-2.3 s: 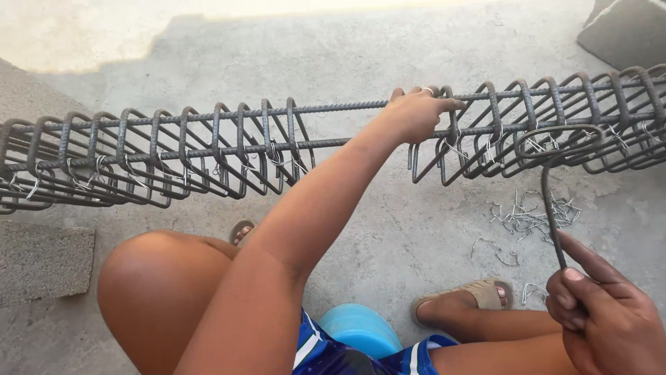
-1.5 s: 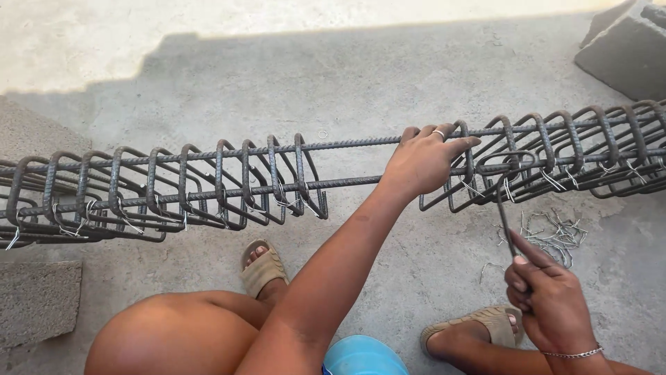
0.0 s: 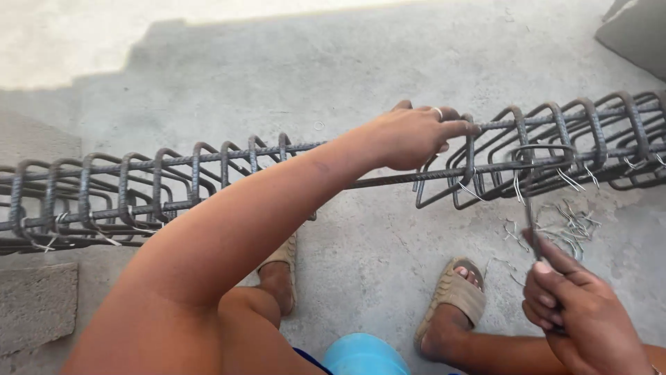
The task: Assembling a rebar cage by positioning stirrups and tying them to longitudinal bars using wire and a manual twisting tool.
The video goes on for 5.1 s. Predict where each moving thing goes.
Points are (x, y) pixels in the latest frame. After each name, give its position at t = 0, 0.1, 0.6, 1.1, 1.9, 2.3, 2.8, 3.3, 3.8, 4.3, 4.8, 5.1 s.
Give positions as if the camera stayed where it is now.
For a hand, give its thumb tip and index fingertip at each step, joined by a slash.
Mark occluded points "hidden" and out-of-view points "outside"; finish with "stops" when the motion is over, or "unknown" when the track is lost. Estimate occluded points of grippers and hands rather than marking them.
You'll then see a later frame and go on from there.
looped steel wire-twisting tool: (528, 198) (509, 198) (484, 203) (478, 206) (472, 201) (522, 195) (515, 187) (469, 182) (454, 172) (437, 179) (466, 176) (428, 175)
rectangular steel stirrup: (458, 161) (456, 159) (444, 167) (438, 171) (433, 171) (433, 167) (431, 169) (426, 172) (419, 168) (413, 168) stops
left hand: (431, 142)/(478, 131) (439, 123)/(483, 126) (452, 152)/(469, 133) (444, 154)/(449, 138) (424, 145)/(447, 135) (417, 220)/(410, 195) (414, 209)/(417, 197) (424, 211)/(426, 202) (416, 206)/(417, 202) (409, 206)/(410, 204) stops
right hand: (531, 273)/(518, 236) (529, 273)/(519, 236) (507, 276)/(498, 235) (506, 277)/(495, 240) (499, 269)/(481, 237) (541, 273)/(535, 224) (503, 238)/(506, 203) (480, 234)/(479, 199) (474, 226)/(470, 190) (461, 237)/(455, 201) (459, 219)/(449, 217) (447, 218)/(433, 227)

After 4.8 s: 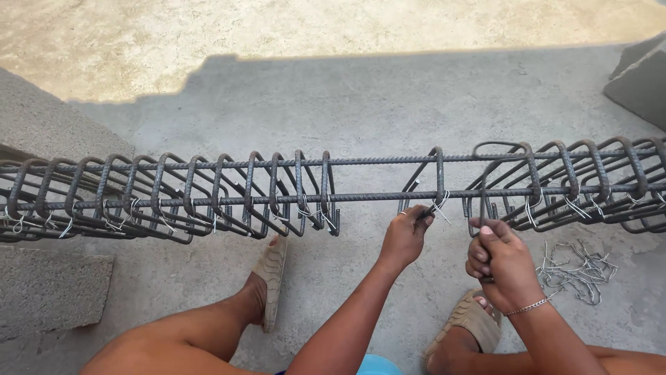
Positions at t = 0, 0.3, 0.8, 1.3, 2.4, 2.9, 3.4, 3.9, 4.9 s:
looped steel wire-twisting tool: (483, 190) (449, 188) (436, 190) (581, 162) (456, 224) (483, 213) (434, 220) (488, 218) (492, 205)
rectangular steel stirrup: (431, 185) (431, 184) (429, 185) (431, 188) (424, 189) (413, 190) (401, 187) stops
left hand: (428, 218)/(430, 217) (430, 220)/(431, 217) (431, 222)/(431, 215) (434, 222)/(434, 213) (423, 233)/(402, 203) (414, 236)/(392, 203) (407, 229)/(386, 201) (402, 231)/(385, 204) (405, 228)/(390, 206)
right hand: (477, 228)/(467, 226) (465, 228)/(453, 235) (458, 230)/(448, 243) (533, 226)/(537, 207) (480, 263)/(476, 236) (475, 259)/(477, 234) (454, 265)/(450, 237) (470, 262)/(463, 239) (474, 252)/(468, 229)

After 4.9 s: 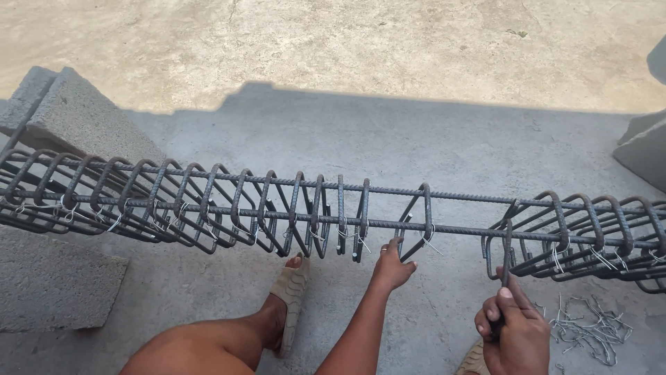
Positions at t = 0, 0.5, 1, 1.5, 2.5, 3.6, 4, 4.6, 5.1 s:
looped steel wire-twisting tool: (508, 250) (435, 254) (481, 236) (412, 248) (432, 252) (570, 267) (627, 256) (603, 274) (566, 285)
rectangular steel stirrup: (419, 219) (401, 217) (399, 215) (388, 216) (387, 219) (395, 227) stops
rectangular steel stirrup: (539, 231) (539, 231) (539, 231) (539, 231) (539, 231) (547, 236) (547, 236) (559, 237) (555, 241)
left hand: (416, 263)/(402, 239) (409, 256)/(394, 233) (388, 252)/(384, 233) (383, 255)/(383, 236) (382, 266)/(371, 245) (512, 269)/(513, 263) (503, 275)/(496, 265) (514, 274)/(511, 256) (524, 266)/(517, 256)
right hand: (488, 294)/(483, 270) (459, 293)/(450, 269) (463, 287)/(470, 263) (427, 294)/(427, 267) (442, 310)/(447, 277) (600, 308)/(589, 287) (632, 305)/(626, 284) (597, 312)/(583, 324) (612, 326)/(597, 298)

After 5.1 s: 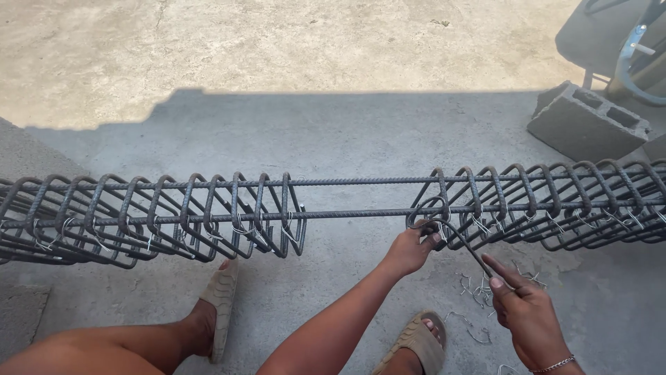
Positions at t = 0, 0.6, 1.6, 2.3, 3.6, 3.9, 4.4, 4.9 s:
looped steel wire-twisting tool: (467, 246) (482, 241) (477, 196) (488, 209) (475, 194) (434, 199) (446, 195) (458, 184)
rectangular steel stirrup: (434, 204) (422, 201) (430, 203) (424, 195) (396, 203) (397, 202) (384, 202) (371, 201)
left hand: (438, 235)/(434, 227) (424, 234)/(418, 222) (419, 245)/(416, 221) (420, 238)/(422, 220) (414, 234)/(414, 228) (418, 242)/(416, 220) (407, 237)/(406, 226) (390, 227)/(387, 224)
right hand: (502, 276)/(492, 254) (503, 276)/(498, 250) (499, 236)/(498, 207) (499, 242)/(499, 221) (450, 237)/(457, 213) (442, 240)/(450, 213) (428, 236)/(437, 212) (441, 231)/(451, 206)

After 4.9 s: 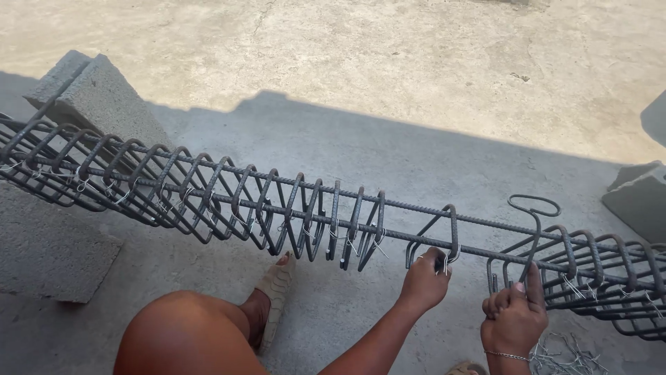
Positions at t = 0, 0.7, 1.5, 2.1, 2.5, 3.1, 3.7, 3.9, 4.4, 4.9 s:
looped steel wire-twisting tool: (536, 240) (475, 239) (468, 230) (494, 225) (459, 239) (481, 231) (484, 231) (483, 232) stops
rectangular steel stirrup: (441, 235) (428, 229) (413, 228) (410, 226) (408, 230) (403, 232) stops
left hand: (451, 266)/(448, 262) (435, 256)/(435, 254) (420, 253)/(419, 247) (412, 253)/(412, 251) (407, 257)/(411, 257) (343, 262)/(327, 250) (342, 247)/(335, 235) (339, 249)/(330, 235) (337, 250)/(330, 239) (341, 250)/(334, 243)
right hand: (508, 283)/(523, 260) (480, 283)/(486, 261) (471, 271)/(476, 248) (485, 268)/(488, 245) (468, 275)/(469, 252) (484, 271)/(489, 251) (487, 275)/(493, 254) (484, 275)/(493, 253) stops

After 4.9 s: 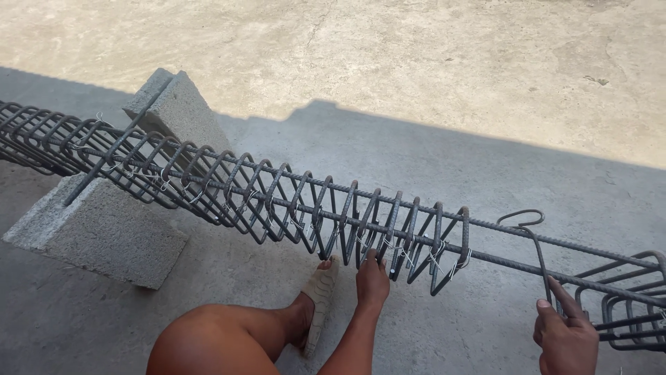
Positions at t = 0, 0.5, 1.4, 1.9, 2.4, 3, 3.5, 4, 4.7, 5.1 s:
looped steel wire-twisting tool: (541, 257) (548, 255) (552, 254) (548, 256) (550, 255) (554, 254) (550, 256) (553, 255) (597, 258) outside
left hand: (384, 259)/(377, 251) (379, 259)/(376, 255) (356, 261)/(351, 258) (360, 255)/(357, 251) (360, 255)/(358, 252) (349, 253)/(341, 248) (345, 239)/(340, 235) (342, 237)/(341, 238) (426, 297)/(427, 291) (501, 336)/(508, 336)
right hand: (541, 301)/(552, 278) (546, 299)/(557, 276) (551, 302)/(562, 278) (549, 300)/(558, 277) (548, 300)/(558, 278) (553, 300)/(563, 277) (551, 301)/(562, 280) (551, 300)/(561, 277) (594, 306)/(606, 280) outside

